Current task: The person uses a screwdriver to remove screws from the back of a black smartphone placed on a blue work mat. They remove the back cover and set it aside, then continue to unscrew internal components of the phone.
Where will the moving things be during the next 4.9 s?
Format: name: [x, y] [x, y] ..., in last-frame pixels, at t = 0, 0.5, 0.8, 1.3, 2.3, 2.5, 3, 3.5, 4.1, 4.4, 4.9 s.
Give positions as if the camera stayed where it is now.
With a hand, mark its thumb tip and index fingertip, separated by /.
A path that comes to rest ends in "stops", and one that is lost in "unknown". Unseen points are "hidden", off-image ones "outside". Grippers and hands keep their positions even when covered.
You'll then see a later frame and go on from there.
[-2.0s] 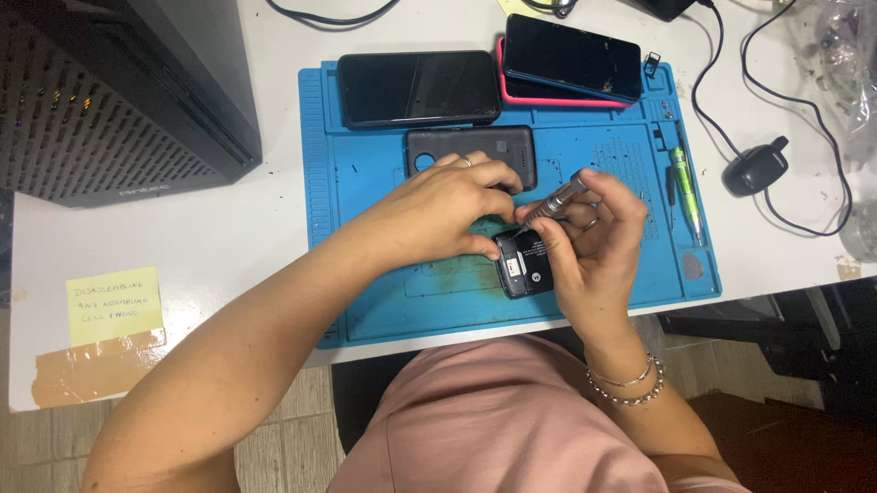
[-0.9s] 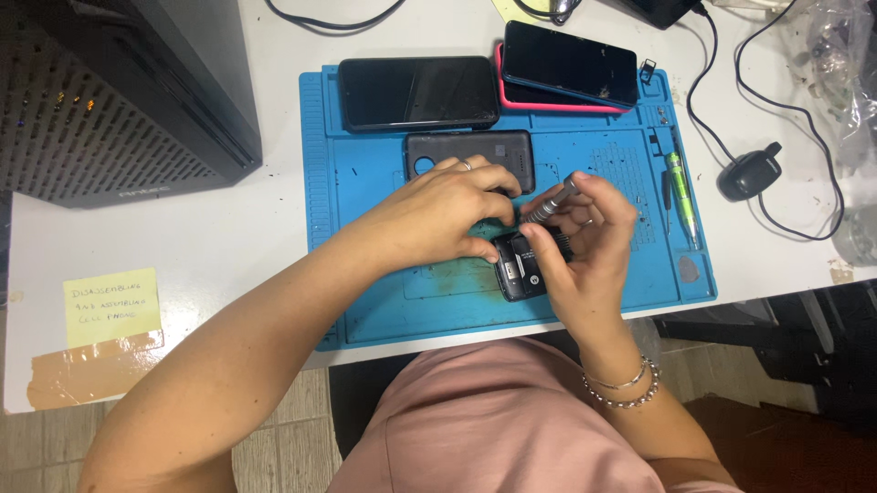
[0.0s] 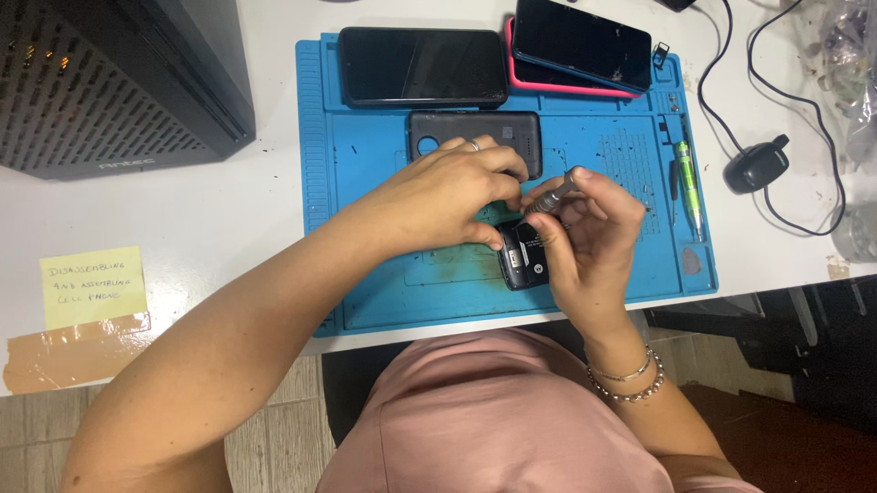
right hand: [536, 213]/[582, 171] [539, 209]/[589, 166] [524, 220]/[593, 161] [536, 217]/[593, 163] [551, 213]/[589, 169] [530, 215]/[586, 170] [539, 213]/[588, 174] [527, 207]/[589, 146] [534, 212]/[584, 158] [549, 217]/[587, 162] [546, 219]/[577, 169]

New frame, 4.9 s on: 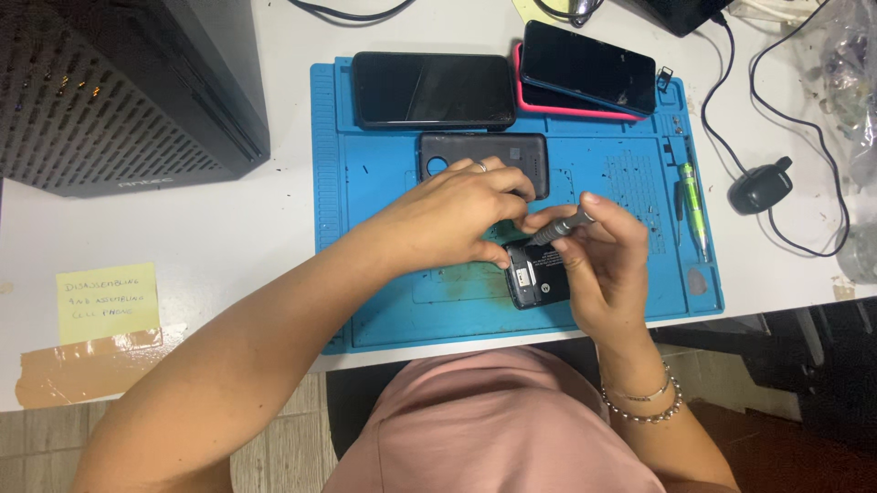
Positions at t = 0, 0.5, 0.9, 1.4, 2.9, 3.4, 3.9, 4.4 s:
right hand: [554, 239]/[585, 191] [548, 242]/[586, 188] [549, 237]/[587, 180] [551, 241]/[585, 184] [543, 242]/[575, 191] [555, 241]/[593, 184] [546, 240]/[588, 183] [533, 248]/[578, 188]

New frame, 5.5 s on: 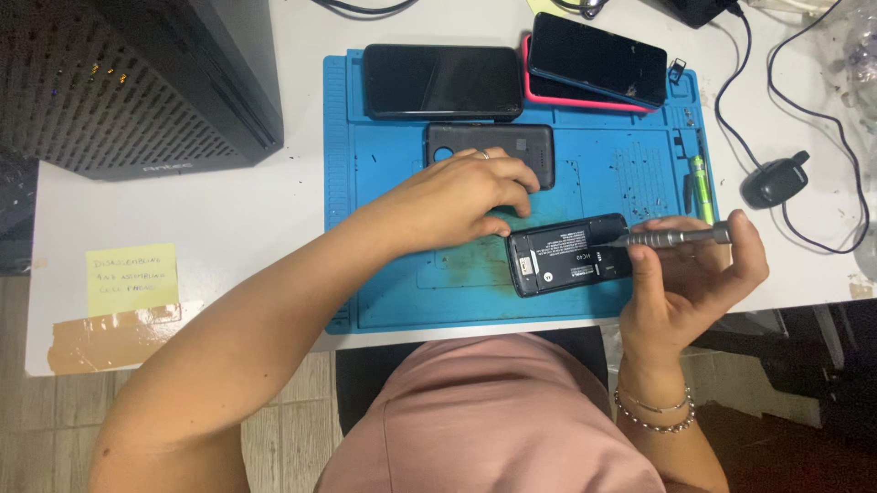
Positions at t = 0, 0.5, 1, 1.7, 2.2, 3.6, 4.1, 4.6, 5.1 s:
gray metal precision screwdriver: [665, 238] [655, 238] [599, 266] [556, 275] [638, 275] [533, 313] [542, 309] [547, 301] [533, 314]
black phone battery: [565, 257] [565, 257] [565, 257] [565, 257] [565, 257] hidden hidden [538, 263] [558, 262]
black smartphone with open back: [569, 255] [574, 261] [573, 261] [584, 250] [584, 258] [573, 245] [536, 262] [530, 265] [569, 244]
left hand: [506, 238]/[523, 219] [517, 222]/[529, 220] [516, 267]/[534, 228] [517, 284]/[550, 233] [523, 286]/[544, 233] [509, 308]/[527, 242] [519, 306]/[536, 236] stops
right hand: [641, 240]/[734, 220] [621, 243]/[717, 199] [571, 281]/[638, 223] [542, 293]/[562, 251] [608, 286]/[660, 245] [534, 299]/[542, 297] [541, 299]/[545, 291] [552, 287]/[539, 289] [540, 299]/[540, 302]

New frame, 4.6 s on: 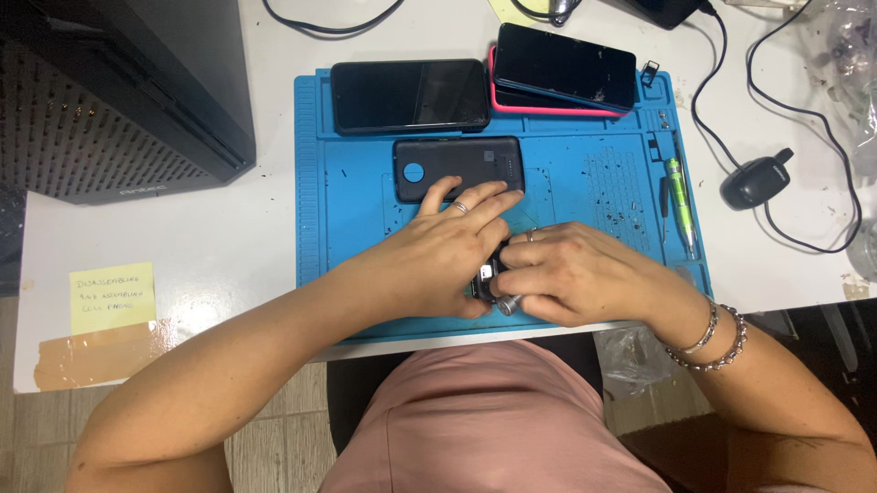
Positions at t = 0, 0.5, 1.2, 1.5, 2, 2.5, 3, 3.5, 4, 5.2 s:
gray metal precision screwdriver: [507, 305] [495, 319] [545, 320] [574, 350] [671, 249] [670, 223] [632, 219] [593, 207] [578, 214] [577, 218]
black phone battery: [502, 267] [521, 266] [548, 264] [571, 264] [480, 164] stops
black smartphone with open back: [496, 270] [534, 248] [535, 270] [568, 266] [568, 266] [568, 266] [540, 263] [533, 266] [529, 270] [526, 275]
left hand: [483, 313]/[500, 241] [485, 309]/[499, 243] [485, 317]/[498, 241] [558, 316]/[563, 306] [455, 153]/[461, 128] [494, 225]/[496, 201] [501, 308]/[517, 253] [491, 311]/[524, 245] [488, 311]/[523, 248] [487, 322]/[523, 247]
right hand: [511, 292]/[500, 294] [501, 303]/[502, 306] [549, 294]/[557, 277] [575, 308]/[576, 278] [649, 262]/[662, 207] [652, 236]/[741, 185] [606, 229]/[677, 192] [569, 221]/[631, 172] [575, 229]/[603, 181] [578, 233]/[599, 185]

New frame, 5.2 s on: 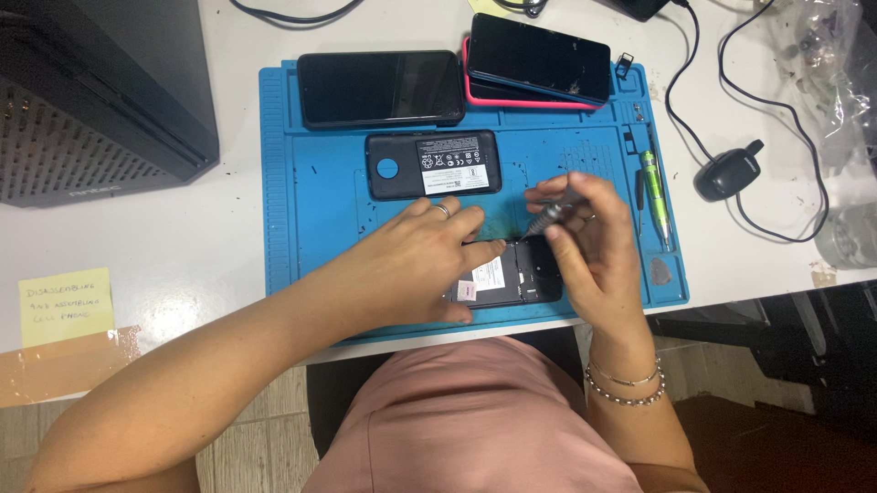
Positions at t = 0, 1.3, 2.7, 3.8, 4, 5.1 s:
gray metal precision screwdriver: [551, 214] [555, 215] [622, 214] [567, 212] stops
black smartphone with open back: [500, 273] [500, 274] [526, 287] [506, 282] stops
left hand: [464, 320]/[499, 243] [462, 319]/[499, 245] [515, 238]/[517, 242] [501, 259]/[505, 243] stops
right hand: [552, 229]/[571, 181] [577, 222]/[581, 176] [609, 225]/[696, 181] [550, 228]/[611, 172] [553, 229]/[612, 174] [546, 228]/[601, 171]

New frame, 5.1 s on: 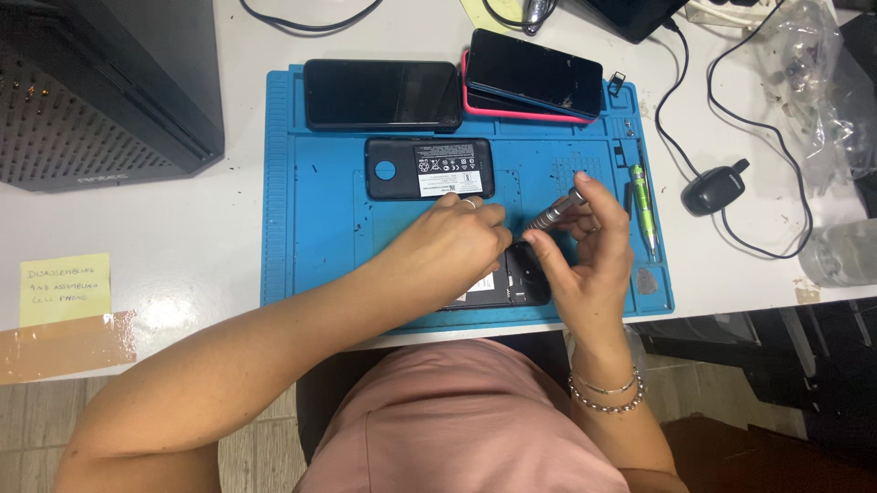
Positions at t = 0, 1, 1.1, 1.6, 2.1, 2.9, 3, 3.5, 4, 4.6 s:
left hand: [487, 263]/[496, 244] [489, 261]/[496, 243] [489, 261]/[497, 242] [487, 261]/[495, 241] [487, 262]/[496, 243] [486, 260]/[494, 242] [487, 261]/[495, 241] [488, 261]/[494, 242] [487, 262]/[494, 242] [478, 246]/[478, 232]
right hand: [536, 231]/[588, 177] [539, 235]/[581, 177] [541, 233]/[581, 178] [543, 234]/[584, 178] [528, 238]/[566, 184] [552, 228]/[571, 181] [527, 236]/[575, 179] [539, 233]/[582, 178] [541, 236]/[583, 181] [549, 225]/[606, 175]

